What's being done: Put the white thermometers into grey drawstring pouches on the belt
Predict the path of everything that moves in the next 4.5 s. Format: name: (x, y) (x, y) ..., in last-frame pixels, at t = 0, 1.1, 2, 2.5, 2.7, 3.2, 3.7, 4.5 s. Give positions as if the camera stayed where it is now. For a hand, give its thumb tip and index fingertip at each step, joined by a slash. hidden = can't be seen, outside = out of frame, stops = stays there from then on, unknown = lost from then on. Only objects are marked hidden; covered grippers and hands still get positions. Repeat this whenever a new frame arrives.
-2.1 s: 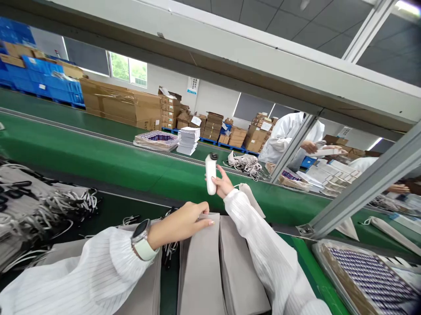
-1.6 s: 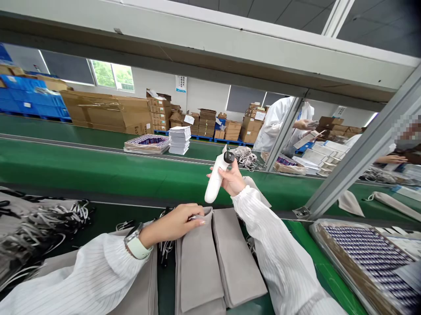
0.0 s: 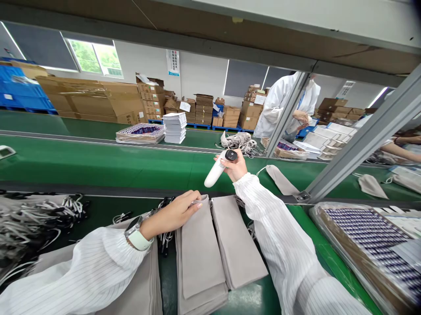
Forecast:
grey drawstring pouch: (201, 247) (201, 242) (203, 228) (197, 246) (210, 167) (229, 177) (264, 176) (264, 176)
grey drawstring pouch: hidden (204, 292) (204, 292) (204, 292) (204, 292) (204, 292) (192, 233) (192, 240)
left hand: (201, 203)/(199, 208) (204, 203)/(205, 206) (195, 202)/(188, 205) (185, 187)/(190, 196) (203, 207)/(205, 198) (202, 216)/(204, 202) (193, 205)/(195, 196) (190, 204)/(195, 197)
right hand: (221, 161)/(231, 153) (218, 157)/(223, 150) (217, 161)/(217, 173) (196, 225)/(185, 210) (221, 159)/(227, 152) (225, 171)/(228, 164) (198, 205)/(193, 196) (200, 204)/(196, 197)

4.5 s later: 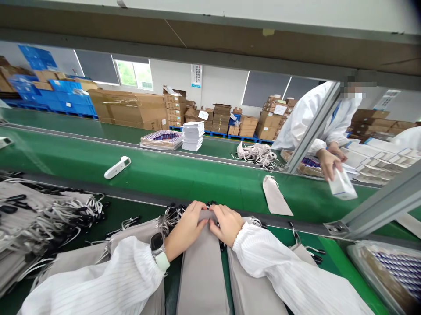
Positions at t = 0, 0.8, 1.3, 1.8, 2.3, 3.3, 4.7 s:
white thermometer: (117, 168) (117, 168) (117, 168) (117, 168) (117, 168) (117, 168) (215, 178)
grey drawstring pouch: (203, 270) (202, 278) (199, 277) (196, 279) (196, 279) (193, 282) (187, 284)
left hand: (203, 219)/(208, 212) (204, 219)/(208, 217) (206, 221)/(206, 221) (205, 222)/(207, 221) (206, 222)/(207, 221) (206, 222)/(207, 221) (205, 215)/(207, 218)
right hand: (213, 220)/(209, 211) (213, 221)/(213, 218) (213, 221)/(212, 220) (213, 221)/(212, 221) (213, 221)/(212, 221) (213, 222)/(213, 221) (219, 184)/(231, 157)

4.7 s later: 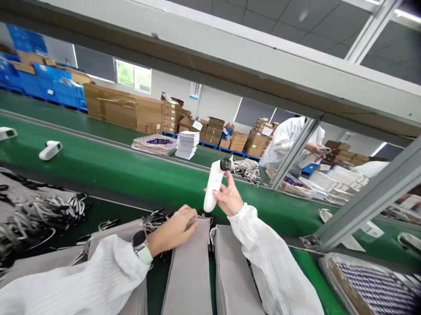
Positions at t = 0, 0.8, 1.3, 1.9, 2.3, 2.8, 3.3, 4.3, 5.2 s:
grey drawstring pouch: (191, 271) (179, 282) (204, 266) (226, 193) (228, 199) (246, 207) stops
left hand: (197, 222)/(197, 224) (196, 208)/(194, 208) (204, 210)/(196, 232) (198, 210)/(201, 208) (192, 228)/(194, 220) (192, 227)/(187, 225) (198, 222)/(184, 227) (198, 223)/(187, 231) (197, 224)/(188, 232)
right hand: (214, 192)/(225, 168) (197, 201)/(196, 218) (226, 187)/(221, 193) (231, 181)/(233, 179) (229, 201)/(234, 194) (192, 235)/(194, 224) (193, 230)/(197, 226) (194, 229)/(194, 227) (194, 230)/(203, 226)

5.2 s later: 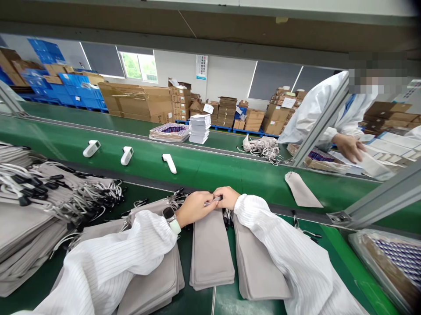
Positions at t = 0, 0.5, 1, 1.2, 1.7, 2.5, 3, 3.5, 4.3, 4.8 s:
white thermometer: (170, 163) (170, 163) (170, 163) (170, 163) (192, 156) hidden hidden hidden hidden hidden
white thermometer: (126, 156) (126, 156) (126, 156) (126, 156) (126, 156) (126, 156) (126, 156) (126, 156) (126, 156) (202, 167)
grey drawstring pouch: (212, 242) (212, 242) (210, 242) (208, 244) (207, 241) (219, 244) (247, 226) (271, 175) (278, 184) (278, 184)
grey drawstring pouch: (261, 256) (261, 256) (261, 256) (261, 256) (261, 256) (261, 256) (261, 256) (261, 256) (243, 258) (236, 237)
left hand: (215, 201)/(207, 208) (215, 201)/(207, 208) (215, 202)/(207, 208) (215, 207)/(211, 211) (216, 203)/(219, 206) (210, 181)/(209, 182) (213, 180)/(222, 189) (251, 297)/(262, 259) (237, 211)/(237, 205) (224, 209)/(231, 211)
right hand: (213, 206)/(221, 203) (213, 206)/(220, 204) (219, 209)/(218, 204) (212, 187)/(208, 181) (202, 167)/(204, 162) (214, 173)/(213, 194) (227, 198)/(215, 195) (262, 168)/(270, 165) (234, 176)/(233, 170) (206, 181)/(209, 169)

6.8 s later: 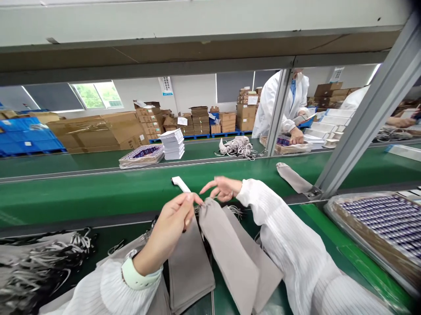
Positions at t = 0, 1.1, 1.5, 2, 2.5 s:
white thermometer: (182, 185) (182, 185) (202, 183) (179, 156) (205, 196)
grey drawstring pouch: (229, 254) (229, 179) (240, 182) stops
grey drawstring pouch: (260, 267) (260, 267) (260, 267) (260, 267) (229, 262)
left hand: (196, 196)/(203, 207) (229, 250)/(215, 260) (219, 229)/(222, 220) (218, 226)/(215, 232) (215, 221)/(216, 224)
right hand: (210, 186)/(203, 196) (230, 181)/(232, 171) (210, 189)/(210, 179) (203, 172)/(202, 155) (211, 176)/(210, 147)

